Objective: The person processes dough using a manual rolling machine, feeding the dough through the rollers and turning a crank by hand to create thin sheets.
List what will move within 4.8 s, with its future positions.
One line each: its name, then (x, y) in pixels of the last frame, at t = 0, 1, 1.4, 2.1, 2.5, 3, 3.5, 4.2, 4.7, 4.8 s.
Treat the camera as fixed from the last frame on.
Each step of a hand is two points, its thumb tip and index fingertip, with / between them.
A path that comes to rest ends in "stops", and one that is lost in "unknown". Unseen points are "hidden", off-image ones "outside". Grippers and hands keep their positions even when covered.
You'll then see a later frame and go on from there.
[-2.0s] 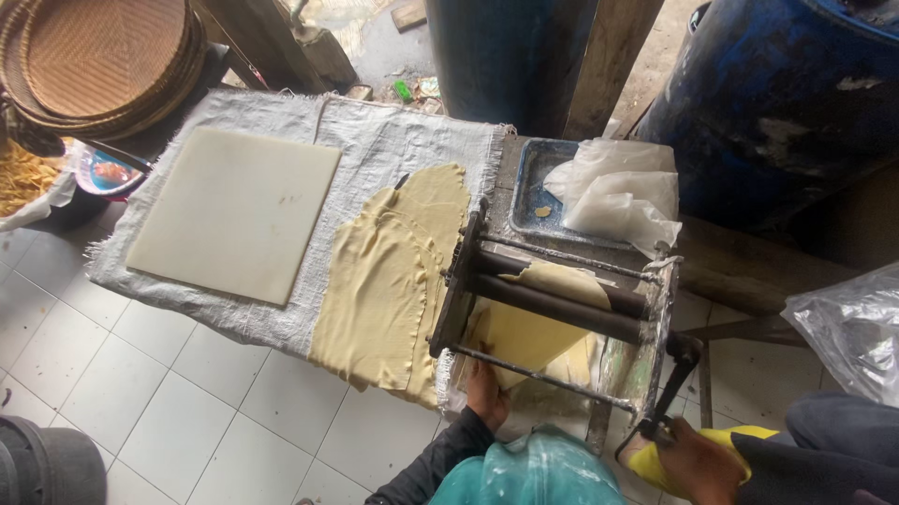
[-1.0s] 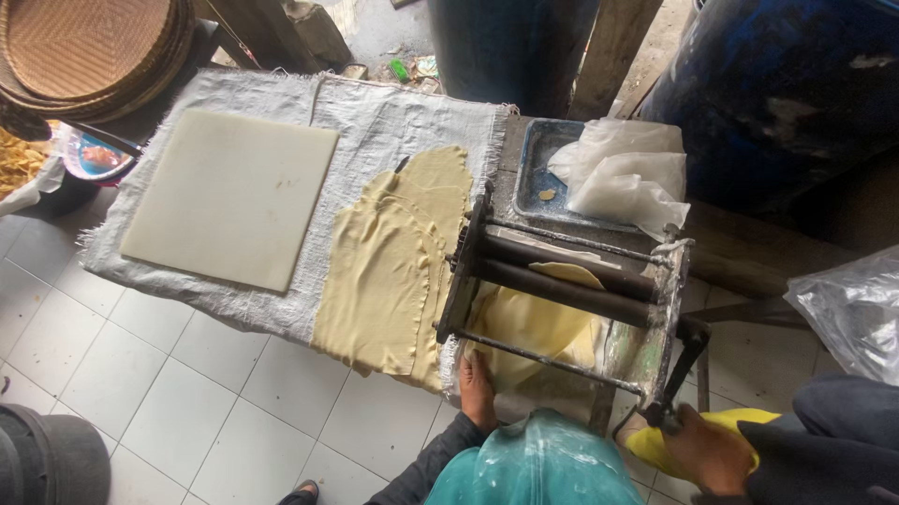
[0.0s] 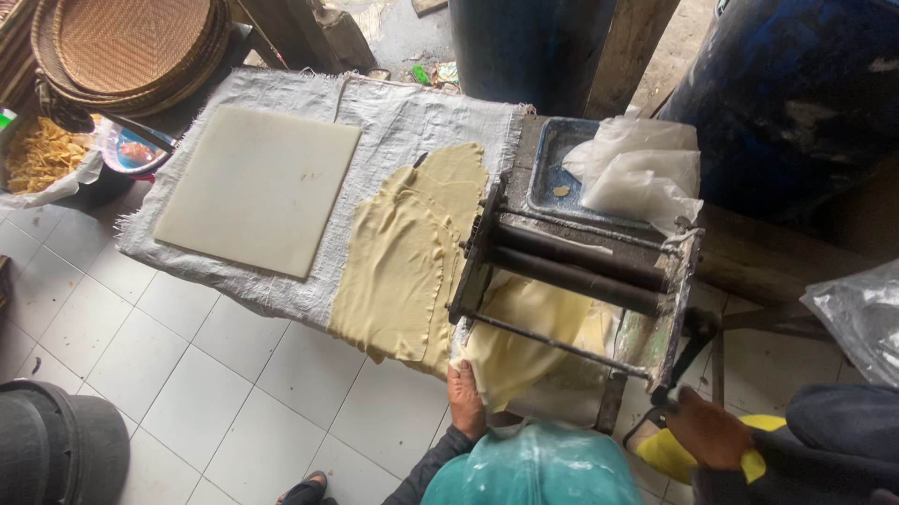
metal hand crank: (680, 368) (699, 385) (709, 363) stops
pale yellow dough sheet: (520, 337) (404, 470) (309, 460) (294, 275) (349, 275) (387, 293) stops
pale yellow dough sheet: hidden hidden hidden hidden hidden (530, 336) (549, 328) (543, 362) (594, 321) (599, 303)
left hand: (464, 364)/(474, 351) (437, 452)/(430, 432) (417, 397)/(415, 392) (350, 328)/(353, 326) (383, 368)/(386, 374) (475, 371)/(477, 363) (550, 351)/(534, 329) (532, 364)/(533, 345) (580, 322)/(582, 290) (580, 290)/(581, 259)
right hand: (657, 411)/(666, 402) (665, 411)/(689, 382) (416, 404)/(417, 373) (399, 317)/(395, 313) (419, 370)/(421, 357) (553, 323)/(571, 311) (556, 320)/(565, 312) (564, 410)/(565, 381) (624, 371)/(613, 338) (632, 333)/(623, 320)

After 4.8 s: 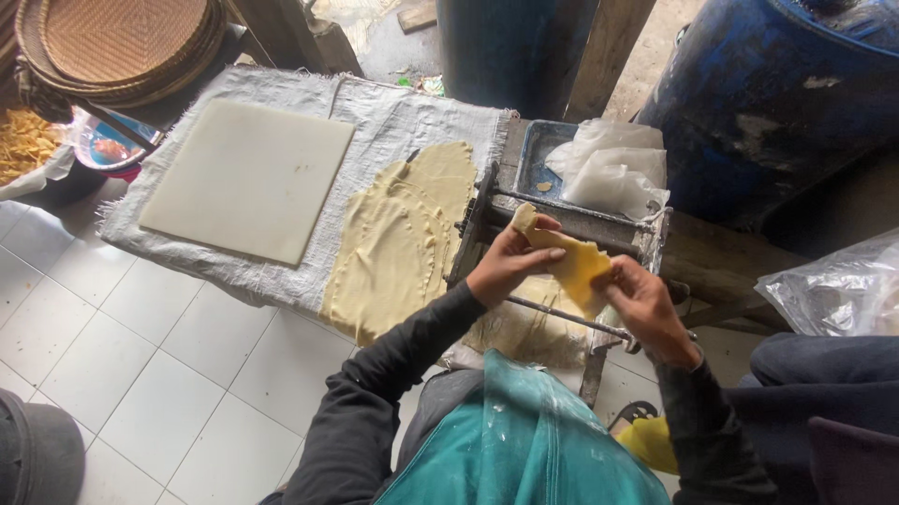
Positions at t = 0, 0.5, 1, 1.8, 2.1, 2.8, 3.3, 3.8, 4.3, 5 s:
metal hand crank: (680, 302) (680, 302) (680, 302) (680, 302) (680, 302) (680, 302) (653, 305) (664, 355) (704, 328) (728, 271)
pale yellow dough sheet: (570, 264) (559, 222) (567, 228) (552, 223) (554, 222) (565, 223) (568, 227) (587, 237) (587, 227) (580, 229)
left hand: (554, 251)/(555, 226) (541, 210)/(552, 200) (549, 230)/(561, 214) (521, 215)/(523, 209) (530, 210)/(539, 206) (526, 215)/(535, 215) (523, 218)/(519, 221) (491, 324)/(498, 329) (519, 242)/(544, 233) (506, 237)/(521, 230)
right hand: (599, 288)/(591, 280) (579, 227)/(583, 219) (584, 230)/(584, 222) (580, 234)/(584, 219) (580, 232)/(583, 218) (596, 227)/(600, 203) (635, 329)/(655, 323) (679, 384)/(689, 398) (756, 326)/(770, 347) (785, 243)/(803, 270)

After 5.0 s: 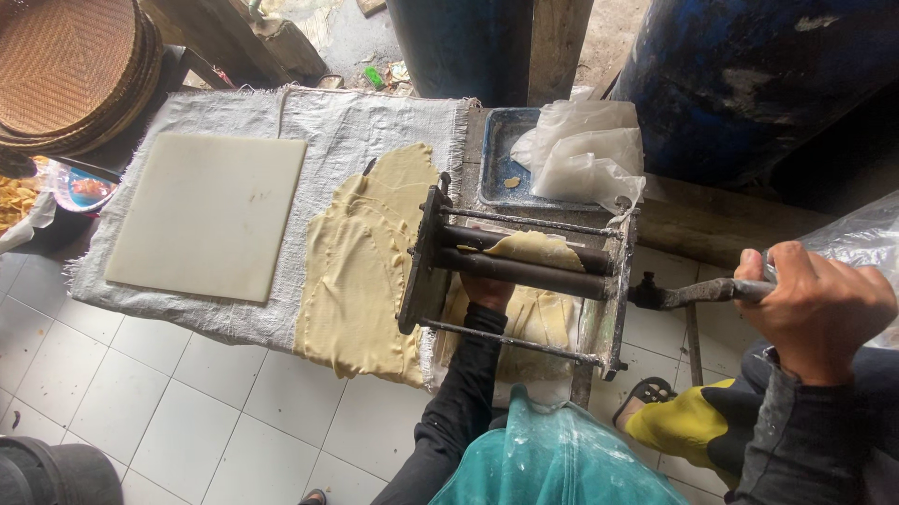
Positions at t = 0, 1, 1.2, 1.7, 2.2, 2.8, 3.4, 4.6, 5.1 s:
metal hand crank: (700, 292) (702, 264) (703, 258) (677, 247) (645, 302) (664, 363) (657, 306) (663, 305) hidden
pale yellow dough sheet: (535, 251) (538, 255) (540, 259) (532, 265) (526, 265) (517, 301) (508, 310) (398, 413) (326, 442)
left hand: (469, 254)/(483, 245) (522, 258)/(538, 248) (506, 259)/(525, 249) (485, 265)/(502, 257) (489, 268)/(495, 262) (471, 290)/(489, 299) (486, 319)/(484, 313) (416, 425)/(396, 412) (340, 453)/(317, 460)
right hand: (762, 259)/(785, 287) (765, 213)/(785, 241) (768, 209)/(786, 235) (695, 198)/(727, 210) (644, 286)/(649, 290) (703, 388)/(726, 410) (652, 298)/(662, 303) (654, 316)/(661, 295) (354, 434)/(325, 405)

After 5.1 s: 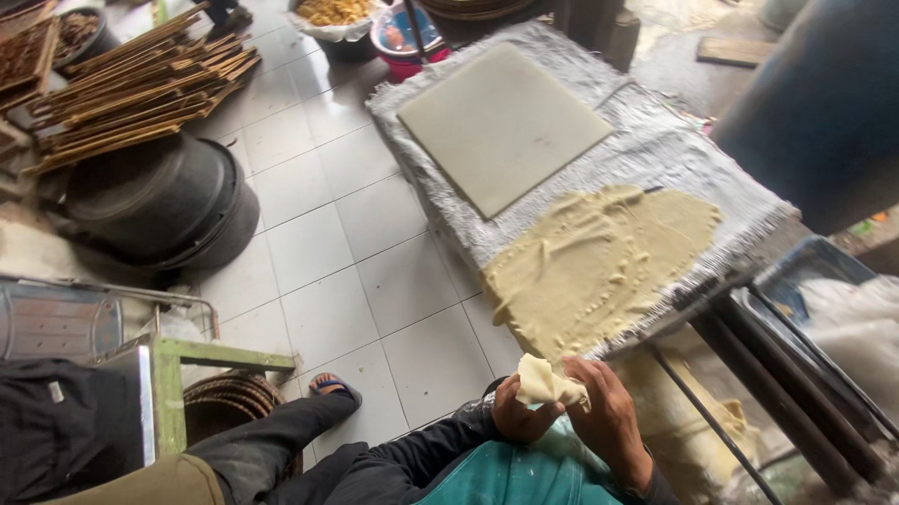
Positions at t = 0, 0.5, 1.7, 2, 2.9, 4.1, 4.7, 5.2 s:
pale yellow dough sheet: (548, 383) (535, 220) (740, 276) stops
pale yellow dough sheet: hidden hidden (669, 395) (671, 404) (726, 465) (880, 389) (876, 389) (868, 380)
left hand: (555, 402)/(540, 391) (507, 213)/(509, 216) (623, 403)/(628, 384) (631, 406)/(628, 375) (693, 420)/(701, 409) (896, 378)/outside (896, 381)/outside (898, 362)/outside
right hand: (560, 395)/(569, 356) (576, 253)/(578, 246) (681, 395)/(709, 401) (683, 395)/(705, 401) outside/(783, 501) outside outside outside

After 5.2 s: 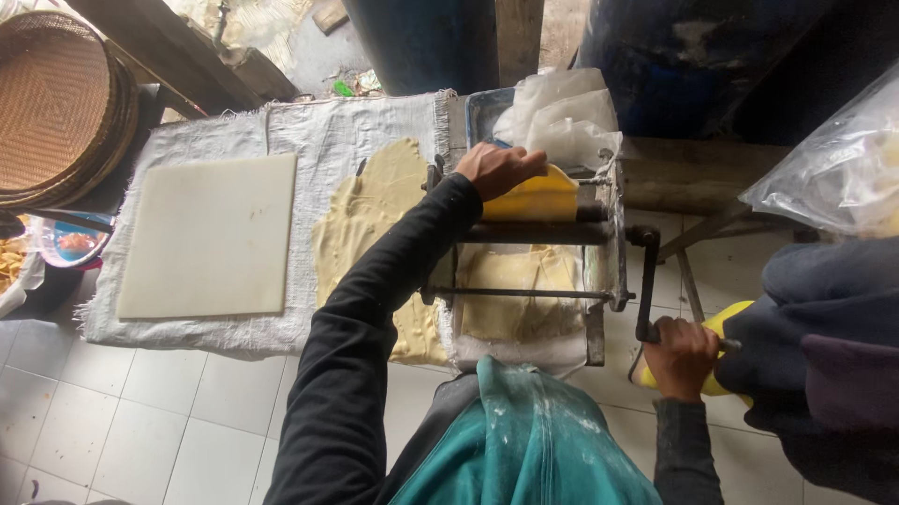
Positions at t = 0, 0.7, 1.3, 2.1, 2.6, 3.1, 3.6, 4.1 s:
metal hand crank: (648, 288) (678, 241) (674, 196) (670, 195) (667, 193) (643, 242) (669, 298) (667, 214)
pale yellow dough sheet: (531, 199) (517, 211) (520, 200) (523, 210) (523, 208) (518, 216) (530, 204) (525, 228)
left hand: (537, 171)/(534, 162) (476, 339)/(495, 349) (476, 237)/(491, 224) (482, 227)/(498, 210) (473, 238)/(479, 222) (484, 258)/(485, 244) (498, 263)/(483, 246) (482, 288)/(493, 286)
right hand: (649, 329)/(660, 334) (711, 199)/(739, 216) (687, 160)/(714, 151) (676, 151)/(698, 141) (672, 145)/(687, 138) (641, 202)/(632, 199) (676, 324)/(685, 326) (677, 157)/(700, 168)

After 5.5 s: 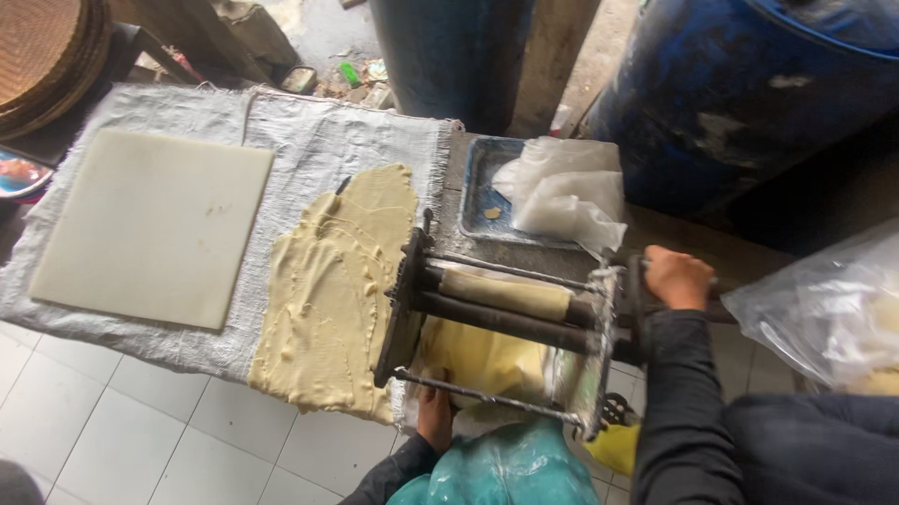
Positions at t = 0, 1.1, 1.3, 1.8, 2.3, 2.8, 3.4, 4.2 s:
metal hand crank: (636, 302) (689, 372) (671, 307) (648, 345) (637, 411) (684, 331) (649, 345) (627, 399)
pale yellow dough sheet: (492, 344) (491, 373) (489, 371) (492, 387) (475, 396) (470, 398) outside (295, 311)
left hand: (444, 378)/(452, 378) (436, 401)/(443, 399) (427, 409)/(432, 396) (420, 443)/(425, 425) (400, 446)/(409, 438) (392, 455)/(396, 438) outside (236, 379)/(245, 367)
right hand: (657, 259)/(652, 266) (749, 335)/(774, 373) (701, 262)/(719, 276) (638, 319)/(639, 327) (640, 474)/(651, 466) (747, 305)/(753, 331) (639, 346)/(646, 359) (604, 381)/(625, 400)

